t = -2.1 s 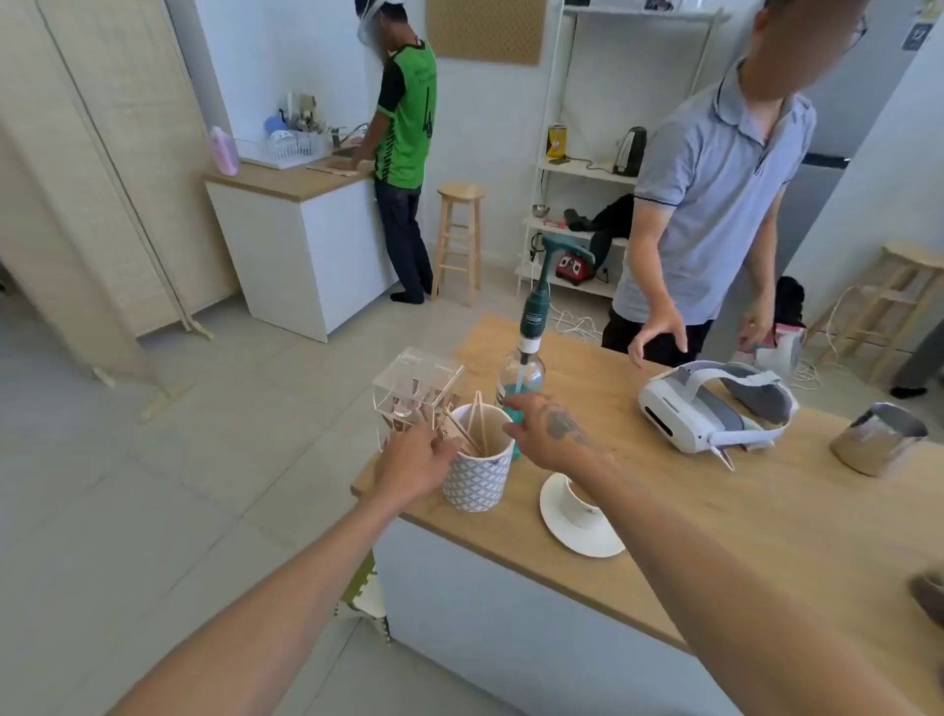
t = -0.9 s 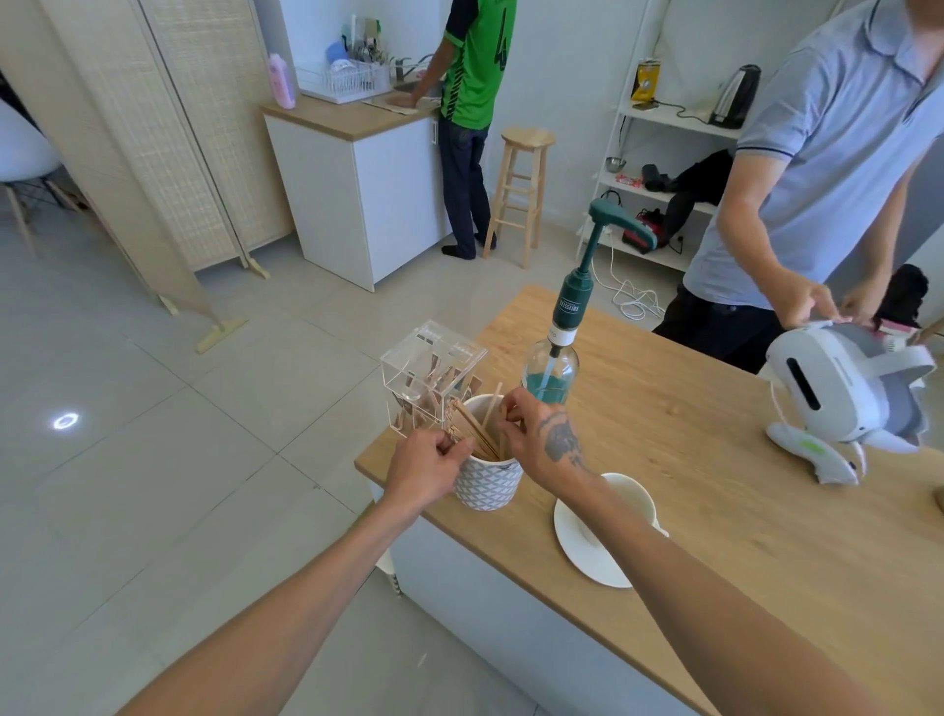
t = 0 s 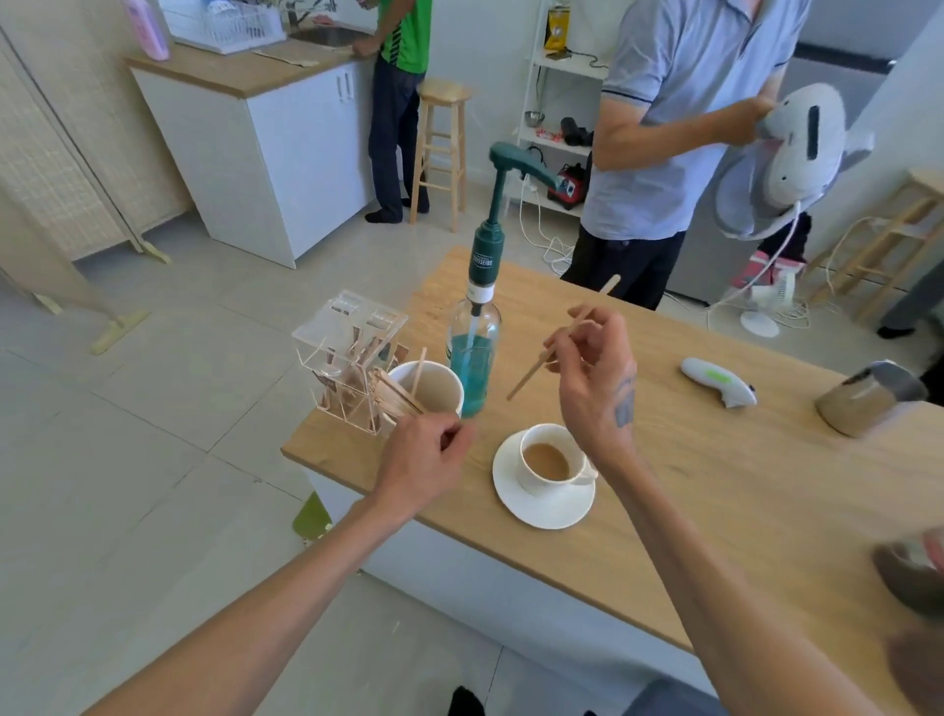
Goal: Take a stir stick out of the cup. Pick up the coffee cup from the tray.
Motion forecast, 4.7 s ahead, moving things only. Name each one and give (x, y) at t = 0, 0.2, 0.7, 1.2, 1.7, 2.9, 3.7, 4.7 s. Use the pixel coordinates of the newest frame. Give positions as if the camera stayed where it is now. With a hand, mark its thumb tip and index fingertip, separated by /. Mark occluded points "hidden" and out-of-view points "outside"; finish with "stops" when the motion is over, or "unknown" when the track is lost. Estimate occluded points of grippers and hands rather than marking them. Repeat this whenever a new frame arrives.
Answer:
wooden stir stick: (563, 338) (635, 372) (618, 459) (596, 474) (570, 480) stops
white coffee cup: (550, 461) (550, 461) (550, 461) (550, 461) (550, 461) (550, 461) (540, 456) (549, 426)
left hand: (472, 421)/(452, 455) (493, 453)/(491, 458) (498, 465)/(483, 436) (497, 470)/(491, 443) (492, 471)/(490, 449) (494, 469)/(491, 439) (488, 473)/(498, 438) (504, 444)/(519, 420)
right hand: (564, 337)/(570, 317) (629, 376)/(645, 347) (614, 466)/(639, 401) (588, 475)/(595, 430) (568, 471)/(576, 437) (585, 454)/(590, 431) (579, 467)/(572, 481) (591, 433)/(584, 450)

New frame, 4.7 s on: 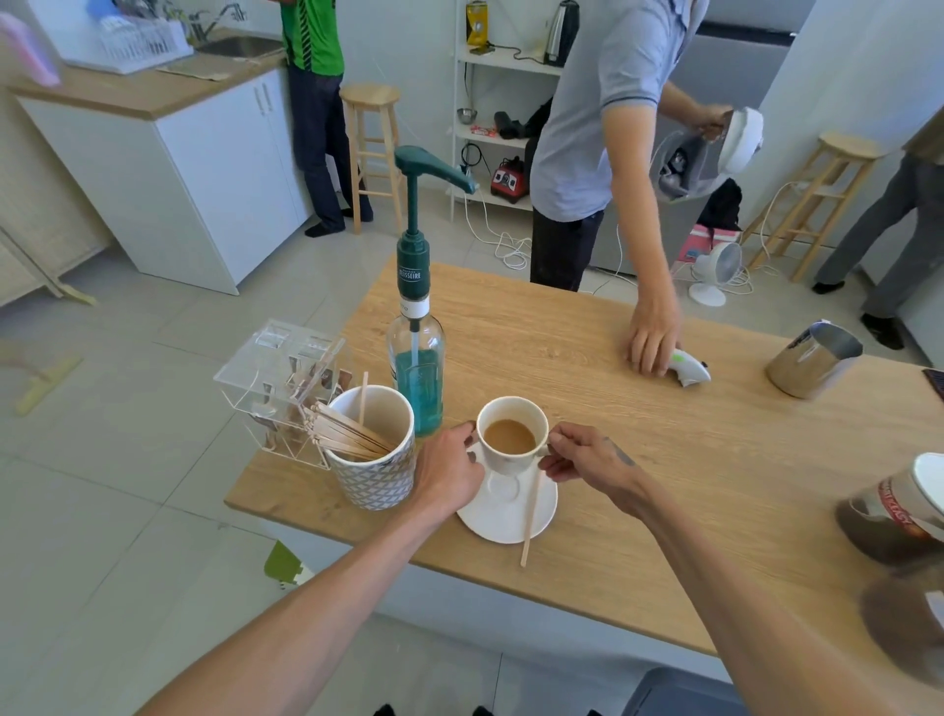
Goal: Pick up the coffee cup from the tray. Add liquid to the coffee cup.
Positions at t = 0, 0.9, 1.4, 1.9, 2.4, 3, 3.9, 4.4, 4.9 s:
white coffee cup: (512, 434) (499, 256) (488, 237) (487, 238) (484, 244) (484, 249) (532, 352) (524, 436) (508, 463)
green syrup pump head: (429, 165) (423, 169) (443, 189) (447, 194) (446, 204) (444, 209) (428, 166) stops
left hand: (467, 461)/(480, 432) (367, 158)/(389, 153) (452, 143)/(456, 173) (451, 148)/(463, 175) (447, 160)/(466, 182) (444, 168)/(461, 184) (468, 328)/(486, 317) (498, 480)/(505, 414) (518, 513)/(497, 435)
right hand: (554, 437)/(549, 456) (556, 238)/(538, 273) (547, 222)/(537, 256) (546, 232)/(540, 261) (545, 238)/(534, 267) (544, 246)/(535, 276) (589, 363)/(585, 387) (568, 452)/(555, 474) (548, 480)/(540, 499)

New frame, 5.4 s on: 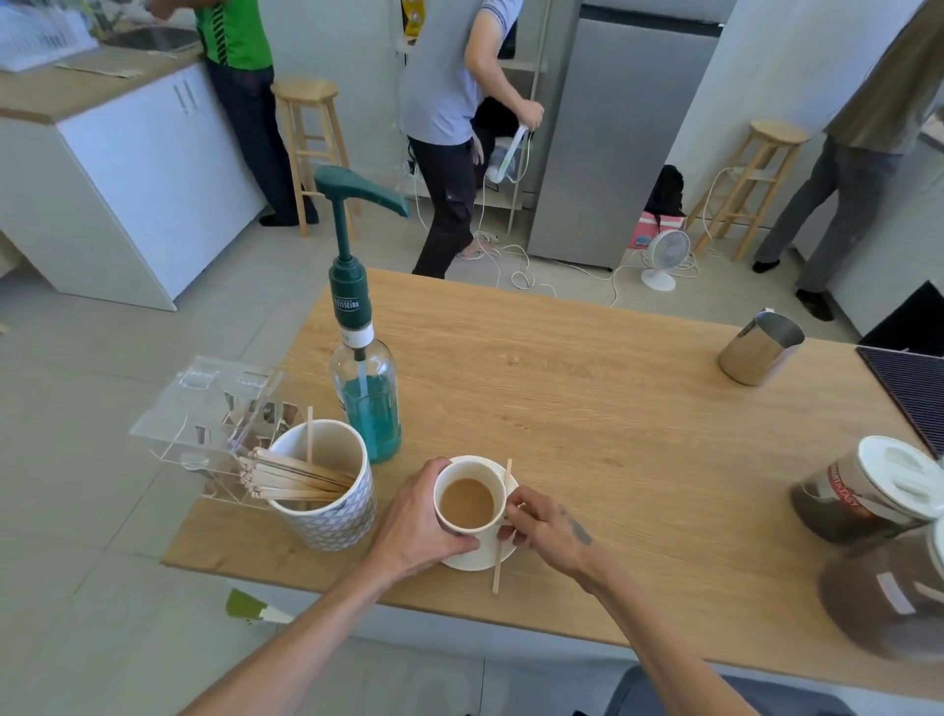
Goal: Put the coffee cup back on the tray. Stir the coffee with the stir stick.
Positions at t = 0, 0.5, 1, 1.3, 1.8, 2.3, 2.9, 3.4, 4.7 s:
wooden stir stick: (501, 528) (501, 531) (541, 472) (524, 434) (511, 483) (522, 489) (504, 506) (520, 488) (519, 507)
right hand: (509, 507)/(506, 518) (501, 455)/(516, 468) (535, 411)/(544, 426) (551, 366)/(556, 380) (520, 446)/(532, 471) (548, 462)/(543, 477) (532, 474)/(525, 489) (546, 463)/(539, 476) (545, 468)/(535, 485)

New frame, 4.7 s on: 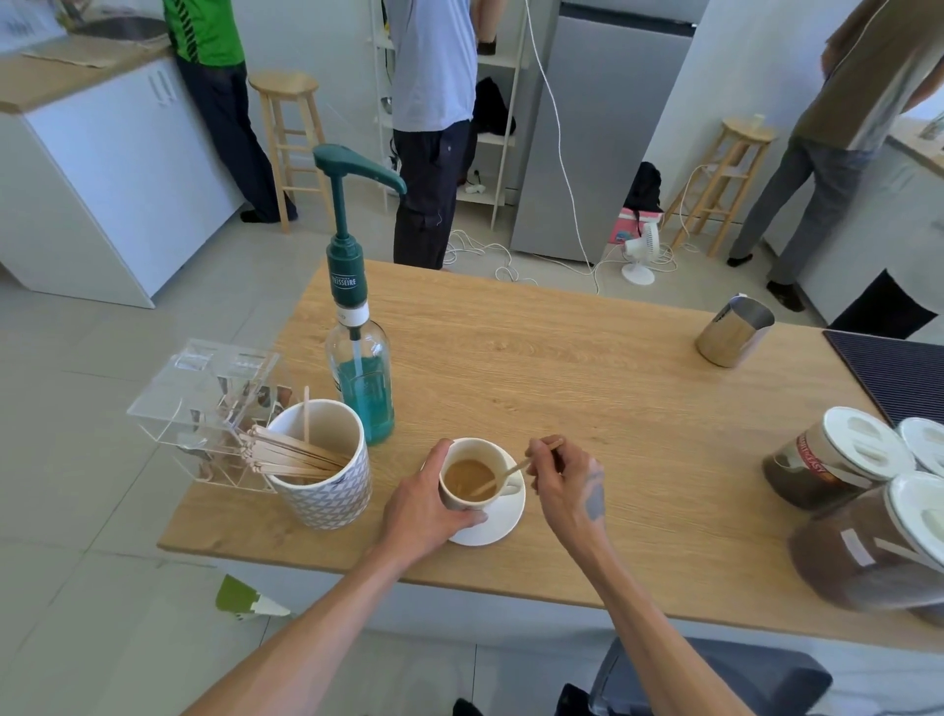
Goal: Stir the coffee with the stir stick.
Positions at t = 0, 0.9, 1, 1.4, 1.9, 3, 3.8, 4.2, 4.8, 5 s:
right hand: (536, 441)/(527, 457) (527, 449)/(519, 458) (541, 449)/(530, 461) (549, 443)/(537, 455) (535, 447)/(524, 463) (544, 442)/(531, 454) (528, 446)/(518, 462) (547, 438)/(535, 455) (546, 451)/(531, 466) (520, 454)/(509, 466)

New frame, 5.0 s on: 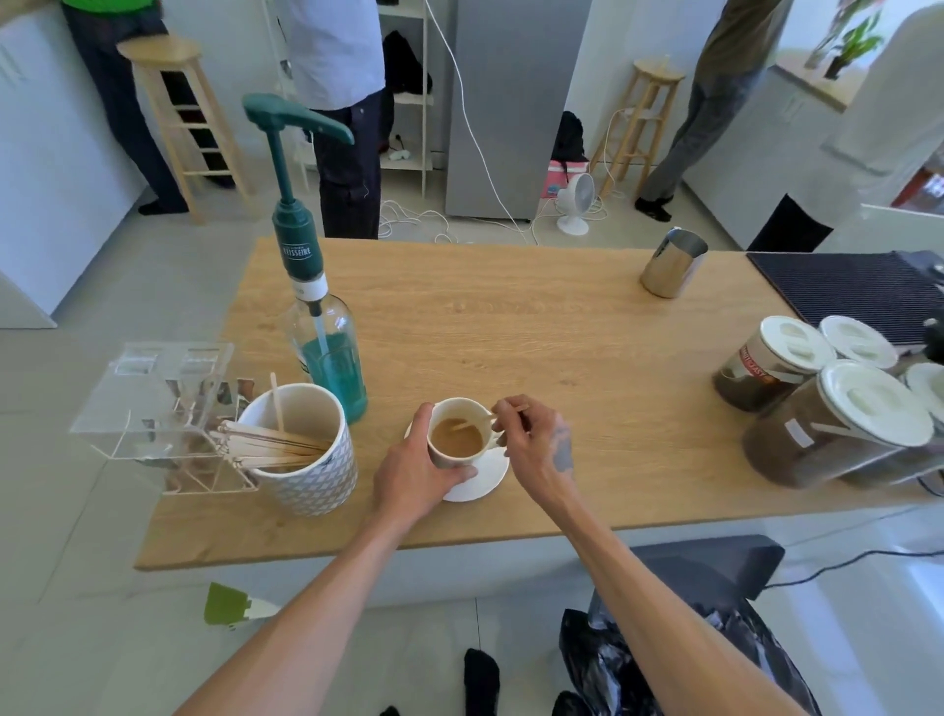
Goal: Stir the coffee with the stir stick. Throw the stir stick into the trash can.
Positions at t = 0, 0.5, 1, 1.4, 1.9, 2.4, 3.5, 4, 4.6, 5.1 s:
wooden stir stick: (493, 419) (509, 427) (497, 435) (541, 429) (532, 443) (625, 459) outside hidden hidden hidden
left hand: (480, 467)/(438, 406) (478, 468)/(436, 406) (479, 469)/(436, 407) (476, 470)/(435, 405) (477, 470)/(434, 410) (497, 463)/(440, 390) (653, 573)/(647, 524) (670, 569)/(652, 536) (513, 408)/(503, 400) (411, 444)/(402, 444)
right hand: (504, 405)/(494, 419) (544, 407)/(529, 418) (518, 419)/(507, 430) (585, 419)/(566, 427) (577, 435)/(571, 442) (680, 482)/(674, 488) outside (792, 684)/(788, 676) (601, 472)/(592, 463) (512, 464)/(516, 457)

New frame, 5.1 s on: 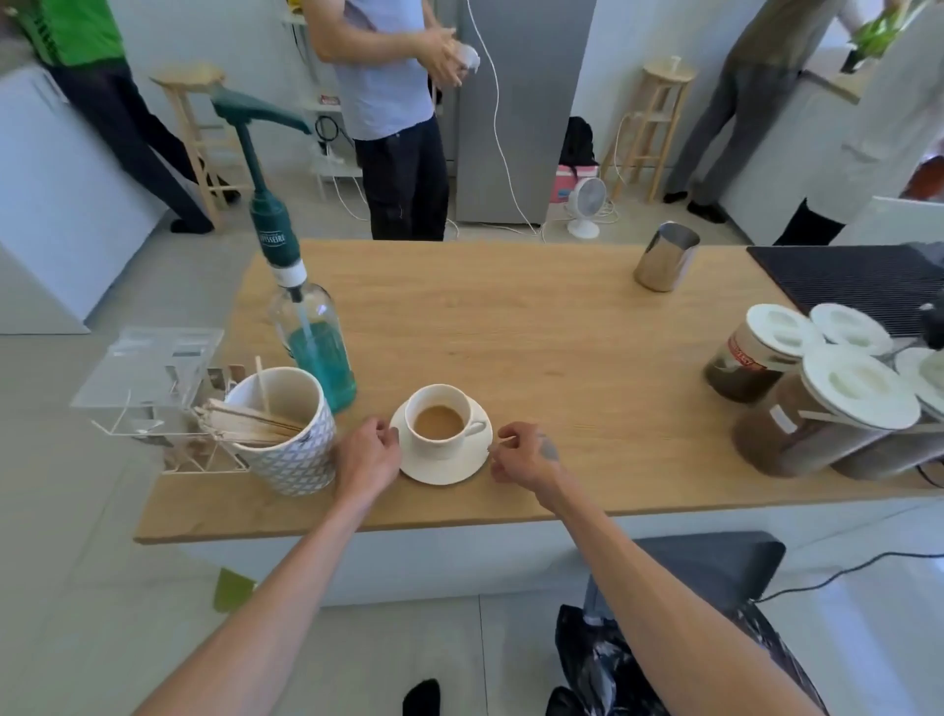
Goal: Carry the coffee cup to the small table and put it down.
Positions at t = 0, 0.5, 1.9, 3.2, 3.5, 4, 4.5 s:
white coffee cup: (440, 421) (442, 418) outside hidden hidden hidden hidden
white saucer: (440, 438) (441, 436) outside hidden hidden hidden hidden
left hand: (393, 427)/(386, 428) (406, 437)/(401, 431) outside unknown
right hand: (490, 447)/(496, 441) (477, 444)/(489, 442) outside unknown

